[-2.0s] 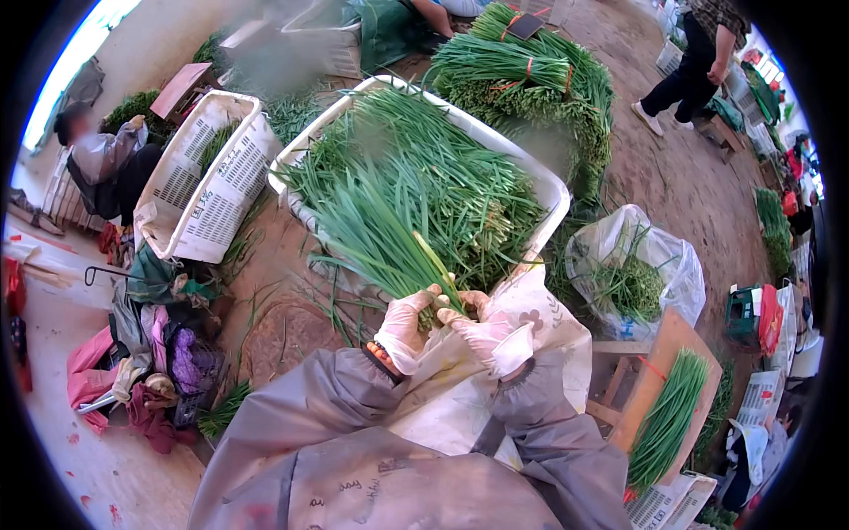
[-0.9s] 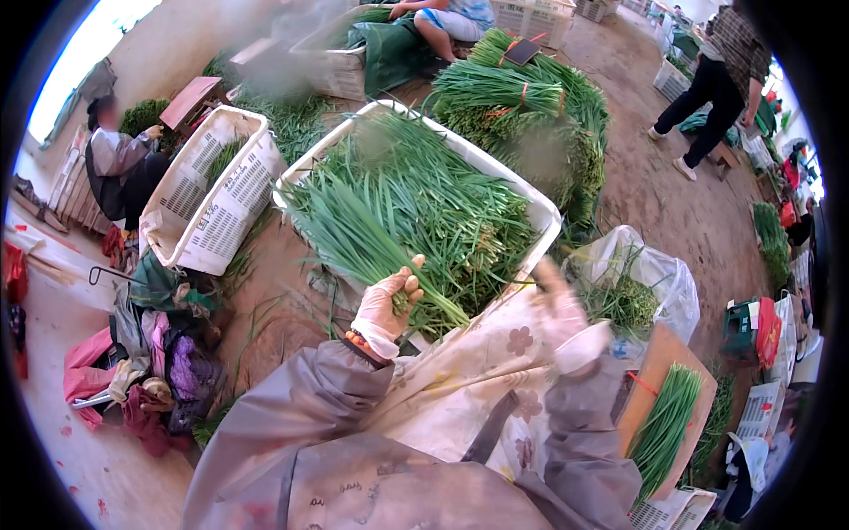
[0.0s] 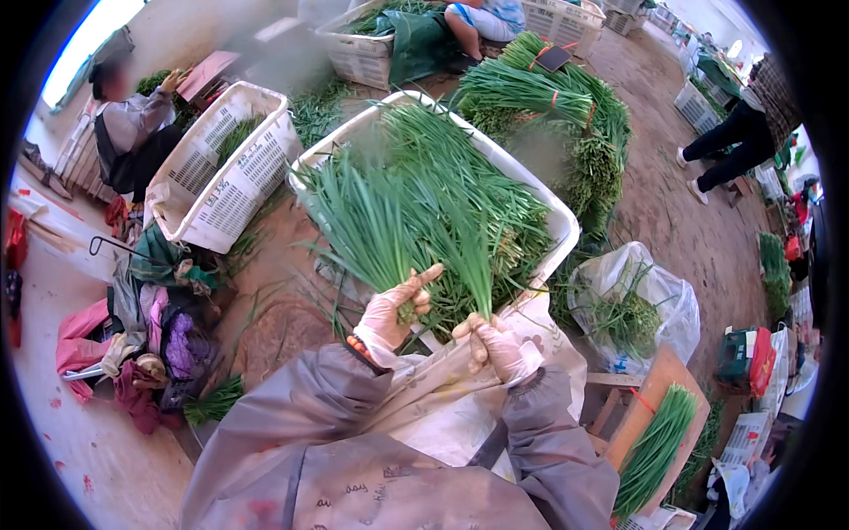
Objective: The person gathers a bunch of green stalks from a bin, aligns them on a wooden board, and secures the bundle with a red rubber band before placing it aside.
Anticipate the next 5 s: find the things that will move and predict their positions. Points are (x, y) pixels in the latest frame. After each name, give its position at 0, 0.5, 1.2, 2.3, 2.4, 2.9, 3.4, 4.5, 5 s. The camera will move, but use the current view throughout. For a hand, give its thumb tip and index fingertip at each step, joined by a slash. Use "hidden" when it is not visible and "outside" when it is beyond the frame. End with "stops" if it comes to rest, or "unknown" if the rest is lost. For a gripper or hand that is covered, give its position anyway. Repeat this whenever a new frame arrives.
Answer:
large bunch of green stalks: (382, 241) (435, 254) (485, 289) (686, 427) (696, 423) (641, 431) (638, 432) (649, 443) (669, 431)
left hand: (414, 278)/(421, 277) (451, 338)/(464, 326) (403, 380)/(414, 382) (651, 364)/(682, 368) (651, 369)/(683, 381) (663, 419)/(677, 431) (661, 421)/(674, 427) (533, 381)/(545, 364) (438, 367)/(446, 347)
right hand: (475, 319)/(460, 334) (431, 353)/(429, 352) (400, 335)/(375, 311) (673, 469)/(683, 469) (683, 454)/(688, 454) (651, 430)/(656, 429) (668, 417)/(664, 421) (662, 435)/(696, 430) (502, 311)/(505, 305)

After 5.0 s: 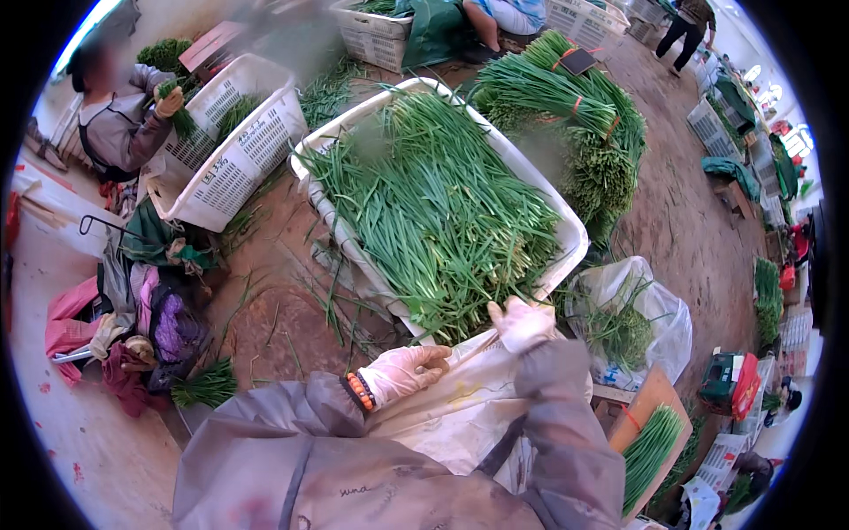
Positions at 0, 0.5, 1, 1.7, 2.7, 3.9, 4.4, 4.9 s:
left hand: (438, 374)/(447, 354) (433, 344)/(439, 332) (460, 360)/(466, 347) (439, 307)/(437, 269) (413, 315)/(412, 325) (457, 309)/(467, 328) (452, 316)/(467, 333) (461, 331)/(477, 329)
right hand: (504, 319)/(508, 312) (612, 287)/(591, 289) (477, 279)/(474, 262) (471, 233)/(495, 185) (516, 300)/(510, 295) (589, 287)/(574, 288) (488, 321)/(487, 323) (469, 356)/(467, 348)

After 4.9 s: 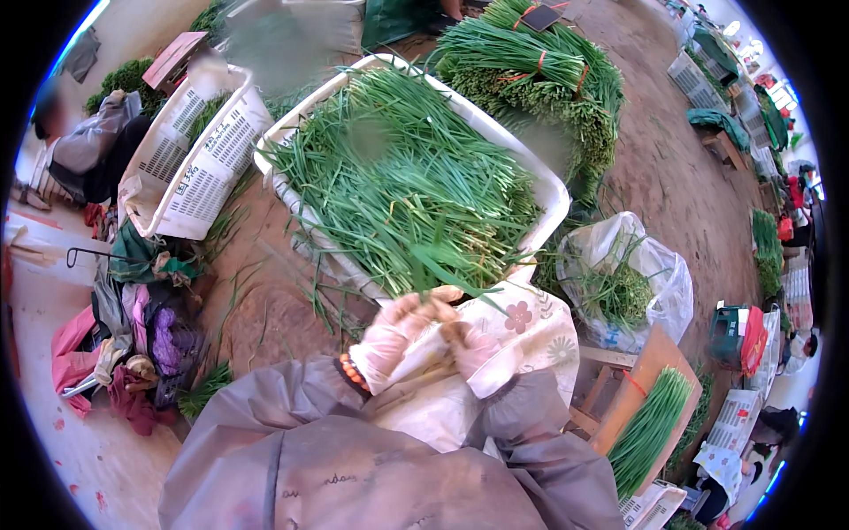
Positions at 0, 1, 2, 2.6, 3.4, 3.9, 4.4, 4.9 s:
small bunch of green stalks: (435, 268) (398, 271) (354, 245) (373, 269) (419, 269) (411, 265) (440, 274) (388, 247)
left hand: (434, 308)/(454, 303) (413, 294)/(436, 302) (383, 268)/(406, 267) (401, 283)/(427, 282) (452, 317)/(451, 316) (448, 302)/(460, 296) (463, 316)/(473, 309) (398, 281)/(411, 291)
right hand: (451, 333)/(449, 325) (480, 219)/(488, 223) (470, 296)/(467, 299) (501, 231)/(493, 228) (461, 326)/(460, 319) (589, 301)/(573, 287) (471, 313)/(464, 309) (496, 233)/(501, 231)

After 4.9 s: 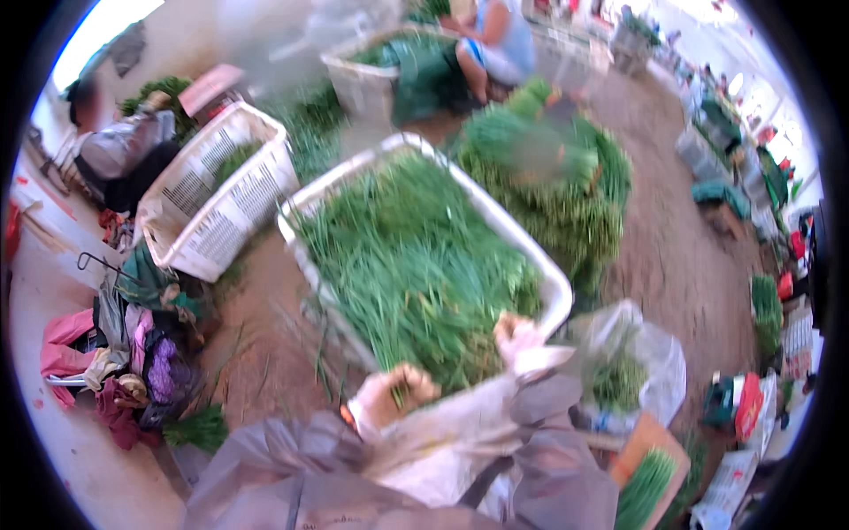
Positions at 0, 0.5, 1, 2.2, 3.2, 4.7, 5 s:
small bunch of green stalks: (395, 338) (379, 28) (429, 349) (388, 351) (369, 344) (406, 352) (377, 316)
left hand: (402, 370)/(413, 380) (426, 73)/(445, 77) (444, 381)/(457, 383) (407, 365)/(422, 372) (396, 362)/(399, 381) (425, 359)/(441, 356) (400, 324)/(416, 316)
right hand: (495, 326)/(500, 324) (496, 310)/(496, 318) (465, 399)/(475, 392) (544, 375)/(524, 367) (460, 344)/(463, 350) (475, 394)/(462, 389) (605, 363)/(587, 352)

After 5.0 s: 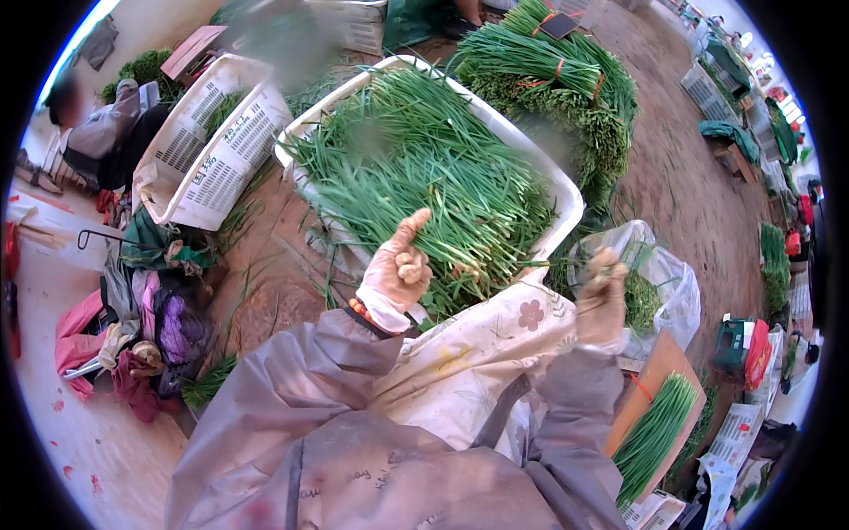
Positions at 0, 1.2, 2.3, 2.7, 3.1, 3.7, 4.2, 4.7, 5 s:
small bunch of green stalks: (385, 219) (421, 259) (429, 267) (436, 269) (441, 267) (472, 250) (637, 262) (641, 286) hidden
left hand: (409, 225)/(426, 217) (436, 279)/(458, 274) (439, 312)/(444, 329) (444, 320)/(448, 335) (444, 310)/(451, 333) (463, 289)/(462, 299) (567, 330)/(572, 293) (448, 278)/(447, 261) (436, 288)/(445, 301)
right hand: (627, 267)/(608, 254) (452, 308)/(451, 304) (499, 249)/(511, 198) (497, 237)/(490, 238) (531, 235)/(512, 240) (494, 277)/(488, 285) (610, 277)/(604, 288) (666, 273)/(662, 278) (539, 256)/(539, 251)

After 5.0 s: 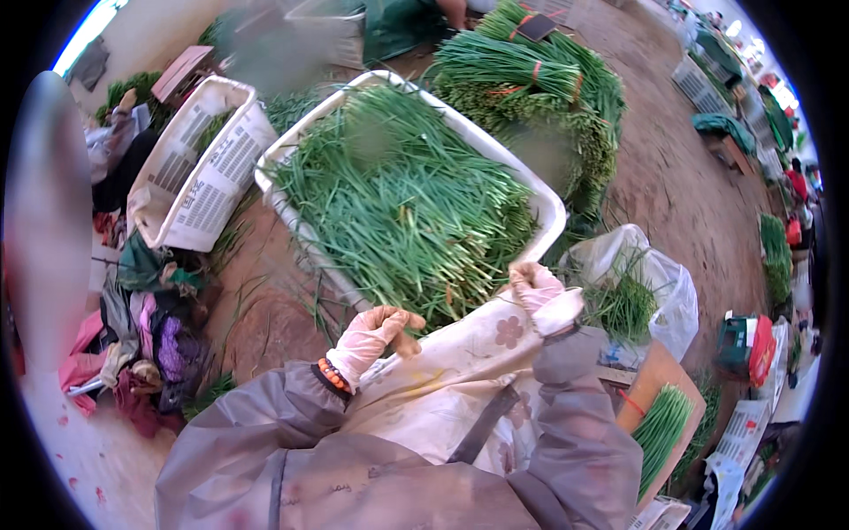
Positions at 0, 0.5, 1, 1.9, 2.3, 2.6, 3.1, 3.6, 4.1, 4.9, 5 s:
few green stalks: hidden hidden (442, 294) hidden hidden (401, 286) (393, 300) (395, 289) (373, 283) (431, 299) (432, 300)
left hand: (401, 315)/(413, 326) (379, 323)/(397, 333) (425, 323)/(445, 317) (383, 324)/(401, 324) (399, 317)/(420, 307) (405, 312)/(424, 315) (403, 302)/(425, 306) (402, 285)/(425, 281) (403, 294)/(422, 293) (445, 339)/(455, 336) (445, 338)/(456, 339)
right hand: (514, 272)/(515, 267) (417, 290)/(444, 293) (447, 332)/(440, 340) (426, 277)/(427, 274) (433, 305)/(439, 311) (433, 357)/(439, 346) (490, 335)/(477, 335) (446, 339)/(435, 309) (547, 324)/(566, 286) (458, 312)/(458, 299) (461, 312)/(455, 301)

